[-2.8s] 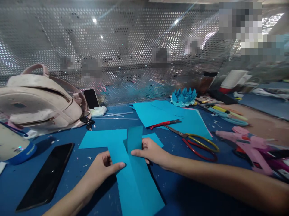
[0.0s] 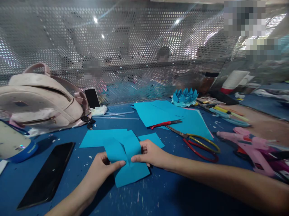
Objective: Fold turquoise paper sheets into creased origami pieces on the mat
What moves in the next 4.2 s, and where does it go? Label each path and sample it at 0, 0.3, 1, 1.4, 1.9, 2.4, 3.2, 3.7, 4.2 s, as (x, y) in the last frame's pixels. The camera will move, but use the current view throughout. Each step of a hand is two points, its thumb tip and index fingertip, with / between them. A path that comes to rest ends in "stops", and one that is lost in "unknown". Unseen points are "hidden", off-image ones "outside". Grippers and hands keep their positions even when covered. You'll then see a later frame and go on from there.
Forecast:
narrow turquoise paper strip: (116, 154) (116, 151) (115, 150) (115, 148) (114, 147) (101, 138) stops
turquoise paper strip: (133, 150) (133, 147) (133, 145) (132, 144) (133, 141) (143, 154) stops
wide turquoise paper strip: (153, 139) (153, 139) (153, 139) (153, 139) (153, 139) (140, 153) outside (194, 212) (196, 184)
left hand: (128, 160)/(125, 162) (128, 160)/(127, 159) (128, 159)/(126, 160) (128, 161)/(126, 163) (126, 158)/(123, 162) (115, 139)/(111, 143) outside/(159, 177) outside/(181, 203) outside/(182, 211)
right hand: (131, 163)/(134, 159) (130, 158)/(133, 155) (130, 158)/(133, 154) (130, 158)/(132, 155) (131, 149)/(133, 148) (138, 138)/(137, 146) outside (187, 193)/(179, 190) (198, 163)/(196, 166)

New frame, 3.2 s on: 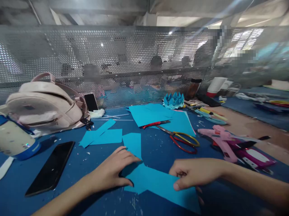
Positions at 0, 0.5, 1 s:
wide turquoise paper strip: (159, 183) (164, 180) (169, 163)
left hand: (136, 191)/(144, 161) (145, 205)/(158, 177) (147, 203)/(158, 184)
right hand: (173, 189)/(186, 198) (164, 172)/(159, 172) (174, 150)/(174, 154)

